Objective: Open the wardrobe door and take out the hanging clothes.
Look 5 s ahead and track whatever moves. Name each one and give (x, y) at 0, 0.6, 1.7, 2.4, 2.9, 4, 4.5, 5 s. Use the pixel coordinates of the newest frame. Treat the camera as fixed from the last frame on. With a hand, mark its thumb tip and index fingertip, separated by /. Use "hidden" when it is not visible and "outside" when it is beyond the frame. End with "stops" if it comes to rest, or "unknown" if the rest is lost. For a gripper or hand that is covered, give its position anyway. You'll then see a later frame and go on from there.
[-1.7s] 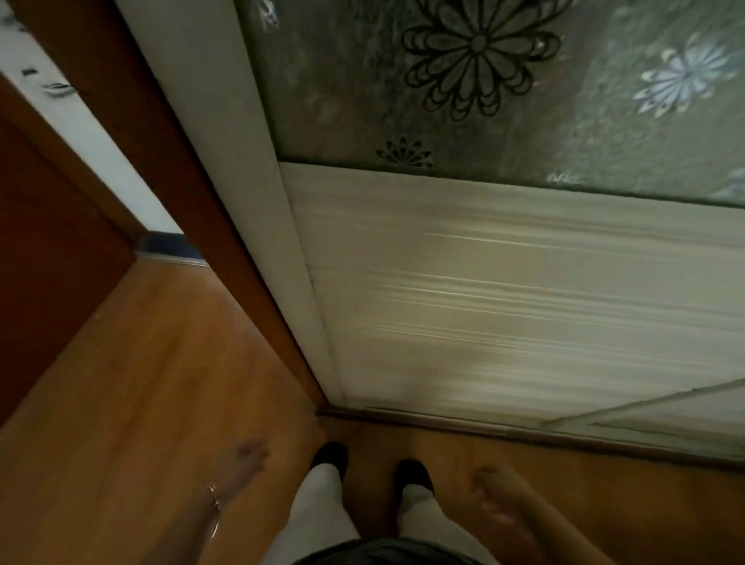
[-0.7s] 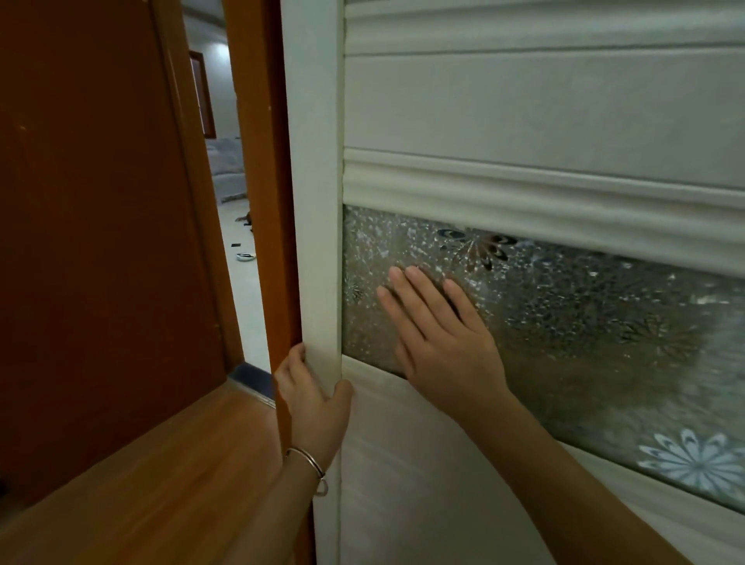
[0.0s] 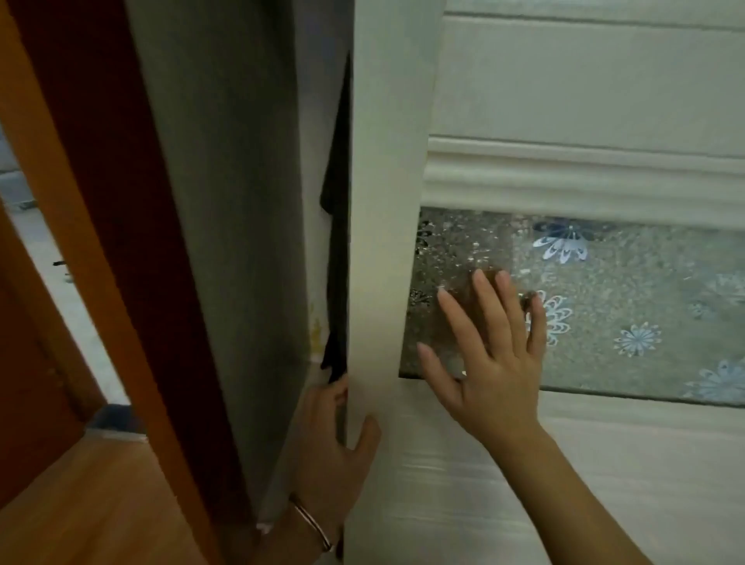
white sliding wardrobe door: (570, 291) outside outside outside hidden hidden hidden hidden
navy shorts on purple hanger: hidden (598, 194) (598, 194) (598, 194) (601, 161) (579, 114) (520, 275) (449, 514)
black Li-Ning T-shirt on blue hanger: hidden hidden hidden (527, 102) (495, 143) (459, 98) (420, 298) outside
left hand: (380, 414)/(363, 378) (602, 460)/(599, 392) outside (580, 272)/(597, 264) outside outside (459, 103)/(462, 131) (181, 443)/(231, 445)
right hand: (423, 334)/(445, 285) (632, 361)/(713, 315) outside (702, 225)/(686, 218) outside outside (504, 145)/(527, 149) (359, 397)/(374, 398)

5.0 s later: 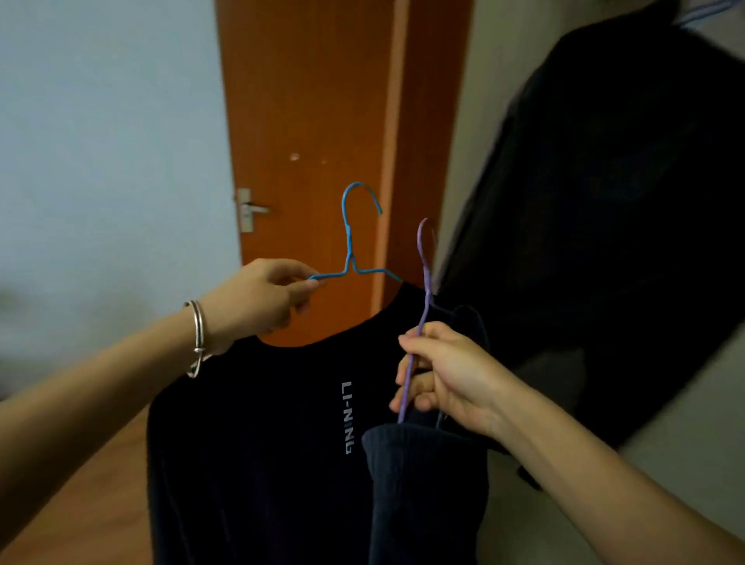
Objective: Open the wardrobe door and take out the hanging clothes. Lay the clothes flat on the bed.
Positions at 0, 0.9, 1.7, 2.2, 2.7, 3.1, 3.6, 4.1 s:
navy shorts on purple hanger: (428, 501) (162, 430) (140, 286) outside outside outside outside outside
black Li-Ning T-shirt on blue hanger: (279, 454) outside outside outside outside outside outside outside
left hand: (320, 275)/(331, 290) outside outside outside outside outside unknown
right hand: (404, 338)/(407, 343) (142, 321)/(130, 318) (56, 234)/(67, 239) outside outside outside unknown

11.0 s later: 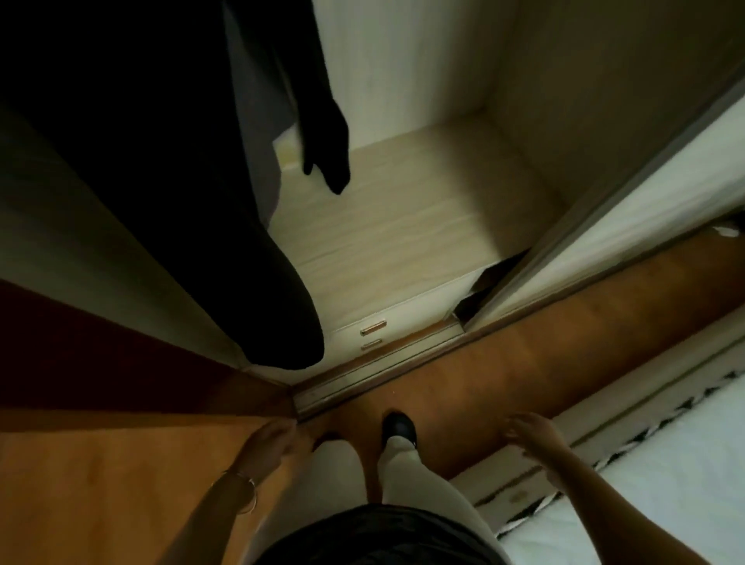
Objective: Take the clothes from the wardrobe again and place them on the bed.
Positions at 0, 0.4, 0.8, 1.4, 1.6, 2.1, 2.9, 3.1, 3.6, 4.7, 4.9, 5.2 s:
black drawstring pants on purple hanger: (163, 151) (163, 151) (163, 151) (163, 151) outside outside outside outside (222, 250) outside outside outside
gray cat T-shirt on blue hanger: (258, 128) (258, 128) (258, 128) outside outside outside outside (27, 52) (185, 537) outside outside outside
left hand: (289, 433)/(295, 431) (282, 341)/(293, 336) unknown
right hand: (512, 429)/(509, 430) (430, 309)/(426, 308) outside unknown

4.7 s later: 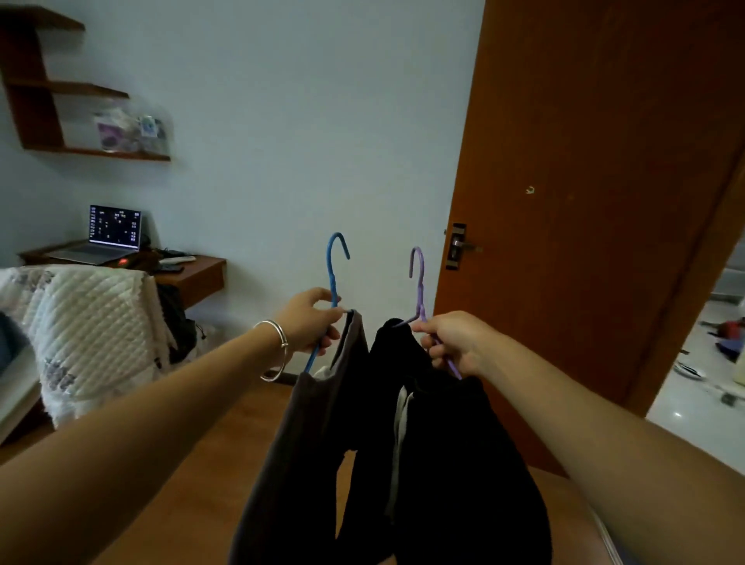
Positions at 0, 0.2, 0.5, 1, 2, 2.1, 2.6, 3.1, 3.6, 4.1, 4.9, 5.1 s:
black drawstring pants on purple hanger: (448, 466) (433, 417) (387, 378) (323, 340) (86, 362) (62, 363) (11, 381) (16, 412) outside outside outside outside
gray cat T-shirt on blue hanger: (297, 460) (292, 408) (287, 369) (260, 340) (72, 372) (69, 363) (128, 340) (180, 334) (158, 328) outside outside outside
left hand: (342, 306)/(345, 301) (327, 273)/(331, 273) (294, 265)/(297, 272) (221, 281)/(224, 276) outside outside (29, 337)/(75, 326) (103, 329)/(106, 334) (38, 304)/(58, 304) outside unknown
right hand: (421, 329)/(411, 332) (394, 294)/(388, 295) (348, 280)/(348, 280) (271, 267)/(269, 268) (2, 305)/(18, 303) outside/(5, 305) outside outside outside outside unknown

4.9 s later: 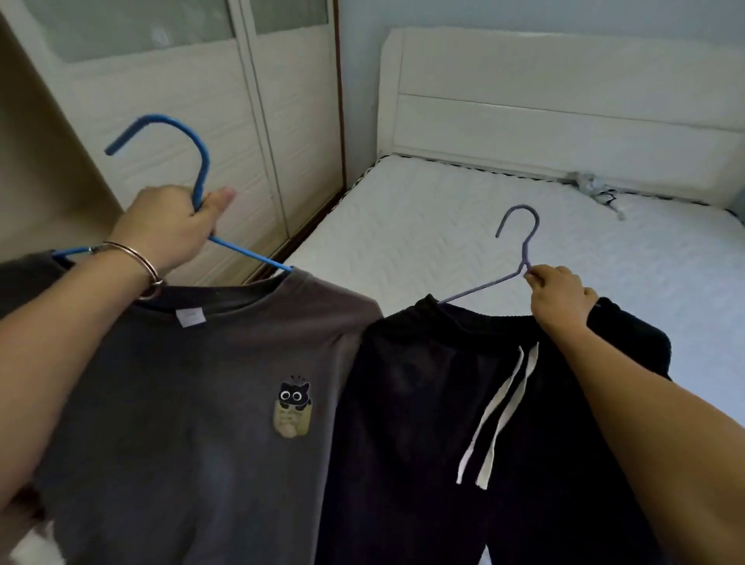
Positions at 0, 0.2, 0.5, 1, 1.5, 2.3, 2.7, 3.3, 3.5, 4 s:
black drawstring pants on purple hanger: (489, 448) (445, 449) outside stops
gray cat T-shirt on blue hanger: (192, 431) (222, 436) (220, 460) (155, 520) outside (467, 470) (449, 485) (408, 535) stops
left hand: (232, 180)/(212, 231) (273, 232)/(249, 273) (266, 265)/(247, 306) (94, 308)/(89, 306) outside/(18, 264) (457, 319)/(449, 314) (445, 413)/(442, 390) outside/(358, 554) outside outside
right hand: (539, 273)/(533, 273) (468, 317)/(483, 310) (364, 403)/(375, 380) (285, 365)/(283, 362) (412, 450)/(421, 450) (593, 392)/(598, 397) (519, 448)/(533, 429) outside outside outside

